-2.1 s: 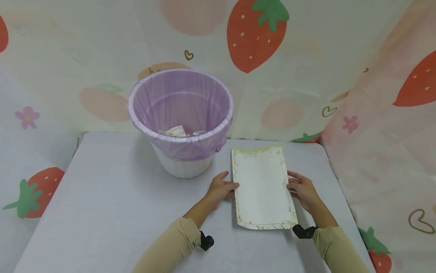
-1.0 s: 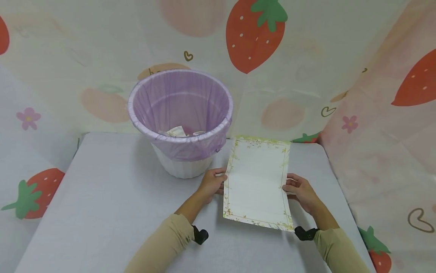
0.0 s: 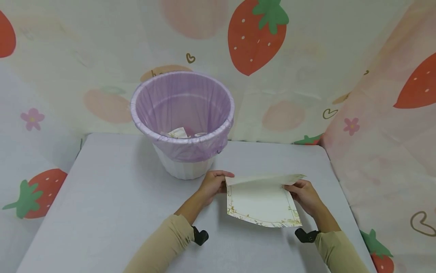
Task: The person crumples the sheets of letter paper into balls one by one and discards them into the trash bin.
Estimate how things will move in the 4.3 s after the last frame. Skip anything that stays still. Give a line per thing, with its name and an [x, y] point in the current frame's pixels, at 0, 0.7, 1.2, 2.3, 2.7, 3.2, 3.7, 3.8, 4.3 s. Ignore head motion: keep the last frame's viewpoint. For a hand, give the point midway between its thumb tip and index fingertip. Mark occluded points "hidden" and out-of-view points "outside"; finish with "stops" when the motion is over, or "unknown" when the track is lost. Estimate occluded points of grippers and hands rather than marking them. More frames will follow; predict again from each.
white letter paper with floral border: [262, 197] [258, 202] [248, 215] [248, 199] [249, 192] [253, 192] [252, 187] [252, 186] [253, 178]
right hand: [276, 183] [271, 182] [254, 191] [257, 183] [261, 178] [262, 180] [263, 175] [262, 175] [266, 172]

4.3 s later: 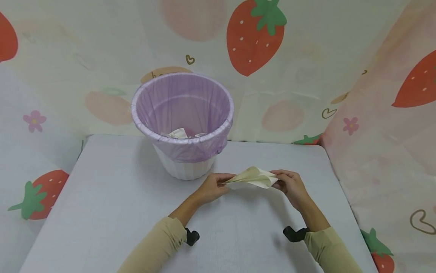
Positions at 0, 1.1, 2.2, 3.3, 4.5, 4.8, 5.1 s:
white letter paper with floral border: [253, 178] [249, 180] [246, 180] [245, 185] [239, 190] [241, 196] [243, 201]
left hand: [229, 180] [232, 178] [233, 176] [233, 173] [233, 176] [236, 183] [239, 187]
right hand: [266, 171] [256, 176] [253, 172] [254, 176] [247, 186] [246, 194] [243, 190]

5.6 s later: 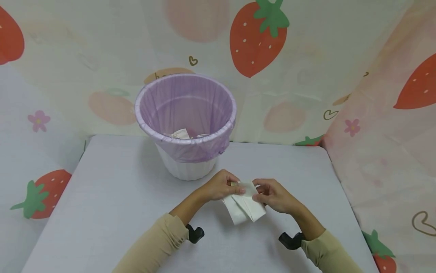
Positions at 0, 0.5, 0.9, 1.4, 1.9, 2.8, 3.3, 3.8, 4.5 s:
white letter paper with floral border: [245, 202] [248, 199] [250, 186] [247, 183] [245, 189] [242, 179] stops
left hand: [241, 187] [241, 182] [236, 175] [240, 177] [241, 183] [236, 174] [235, 177] [235, 182] [239, 185]
right hand: [244, 190] [248, 186] [254, 177] [248, 175] [241, 182] stops

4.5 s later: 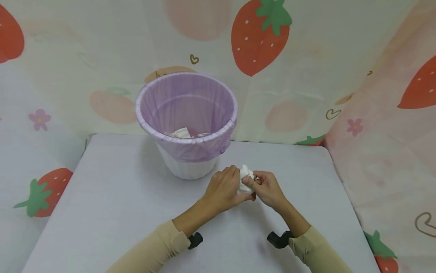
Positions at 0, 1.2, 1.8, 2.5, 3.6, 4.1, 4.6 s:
white letter paper with floral border: [246, 179] [242, 181] [241, 185] [241, 184] [241, 184] [240, 184] [245, 170]
right hand: [241, 181] [236, 179] [236, 184] [237, 185] [237, 185] [236, 183] [240, 146]

